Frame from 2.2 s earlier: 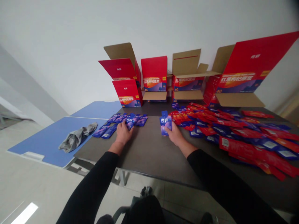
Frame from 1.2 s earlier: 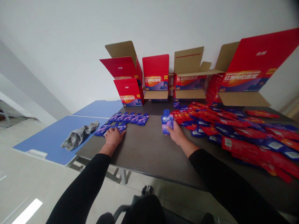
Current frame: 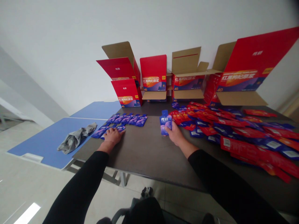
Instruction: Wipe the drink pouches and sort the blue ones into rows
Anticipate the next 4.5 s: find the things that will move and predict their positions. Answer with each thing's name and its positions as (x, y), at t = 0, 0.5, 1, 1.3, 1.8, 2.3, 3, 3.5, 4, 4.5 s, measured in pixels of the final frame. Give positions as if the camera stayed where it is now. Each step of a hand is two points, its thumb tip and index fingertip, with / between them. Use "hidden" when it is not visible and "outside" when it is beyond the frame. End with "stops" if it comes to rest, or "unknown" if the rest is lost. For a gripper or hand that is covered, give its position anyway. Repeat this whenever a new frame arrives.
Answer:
blue drink pouch: (166, 123) (166, 122) (165, 123) (154, 126) (128, 130) (130, 132) (128, 132) (126, 134) stops
left hand: (124, 131)/(116, 130) (152, 138)/(150, 131) (167, 132)/(164, 123) (155, 127)/(155, 128) (128, 132)/(127, 132) (130, 139)/(130, 135) (131, 136)/(130, 134) (120, 132)/(119, 131) (119, 134)/(118, 134) (121, 130)/(119, 129)
right hand: (164, 127)/(165, 123) (165, 125)/(165, 122) (163, 126)/(163, 127) (163, 127)/(162, 127) (162, 128)/(162, 130) stops

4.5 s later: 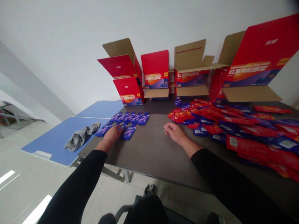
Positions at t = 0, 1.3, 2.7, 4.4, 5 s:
left hand: (123, 129)/(122, 127) (137, 130)/(135, 126) (116, 131)/(112, 133) (115, 129)/(110, 133) (113, 128)/(106, 129)

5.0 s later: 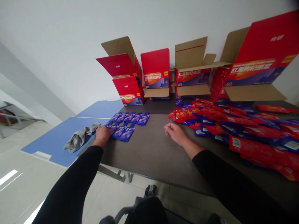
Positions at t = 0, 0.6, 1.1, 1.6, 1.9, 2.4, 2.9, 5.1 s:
blue drink pouch: hidden hidden hidden hidden (199, 132) (199, 129) (174, 126) hidden
left hand: (112, 129)/(106, 130) (157, 132)/(156, 135) (164, 129)/(164, 132) (166, 130)/(166, 134) (166, 130)/(166, 133) (167, 130)/(166, 133) (169, 123)/(177, 133) unknown
right hand: (165, 127)/(164, 129) (166, 127)/(165, 129) (167, 127)/(166, 129) (194, 132)/(191, 128) (204, 135)/(198, 127) (203, 132)/(204, 134) (181, 134)/(180, 133) (166, 126)/(170, 126)

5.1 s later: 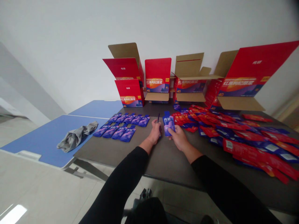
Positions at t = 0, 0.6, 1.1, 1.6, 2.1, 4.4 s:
blue drink pouch: hidden (145, 126) (139, 130) (138, 130) (136, 136) (136, 136)
blue drink pouch: (169, 124) (168, 124) (168, 125) (168, 125) (168, 124) (116, 117)
right hand: (168, 128)/(170, 128) (166, 128)/(169, 128) (166, 128)/(168, 128) (166, 128)/(168, 128) (167, 129)/(169, 127) (164, 136)/(161, 136)

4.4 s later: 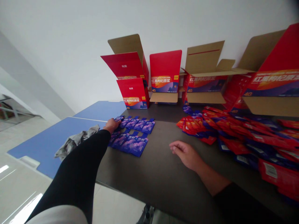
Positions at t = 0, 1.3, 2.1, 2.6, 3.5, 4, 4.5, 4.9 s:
blue drink pouch: hidden hidden hidden (201, 132) (176, 130) (180, 131) (181, 133) (174, 128)
blue drink pouch: hidden hidden hidden hidden hidden (224, 142) (218, 129) (183, 134)
left hand: (121, 121)/(115, 121) (174, 127)/(172, 132) (182, 137)/(181, 140) (183, 138)/(182, 141) (186, 134)/(186, 133) (188, 135)/(187, 135) (188, 134)/(189, 135) (182, 126)/(190, 134)
right hand: (172, 148)/(169, 147) (183, 139)/(186, 148) (207, 127)/(204, 123) (210, 125)/(209, 124) (189, 142)/(189, 142) (226, 134)/(224, 135) (228, 125)/(230, 129) (188, 142)/(186, 140)

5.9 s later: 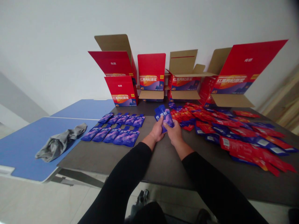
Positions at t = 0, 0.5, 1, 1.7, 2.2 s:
blue drink pouch: (160, 115) (159, 116) (159, 116) (156, 115) (114, 114)
blue drink pouch: (168, 119) (171, 116) (166, 119) (167, 119) (160, 121)
left hand: (164, 116)/(169, 119) (165, 119)/(161, 117) (159, 117)/(157, 118) (157, 120)/(153, 114) (117, 116)/(110, 115)
right hand: (164, 123)/(168, 120) (170, 119)/(173, 121) (163, 122)/(166, 121) (162, 123)/(165, 120) (157, 126)/(161, 124)

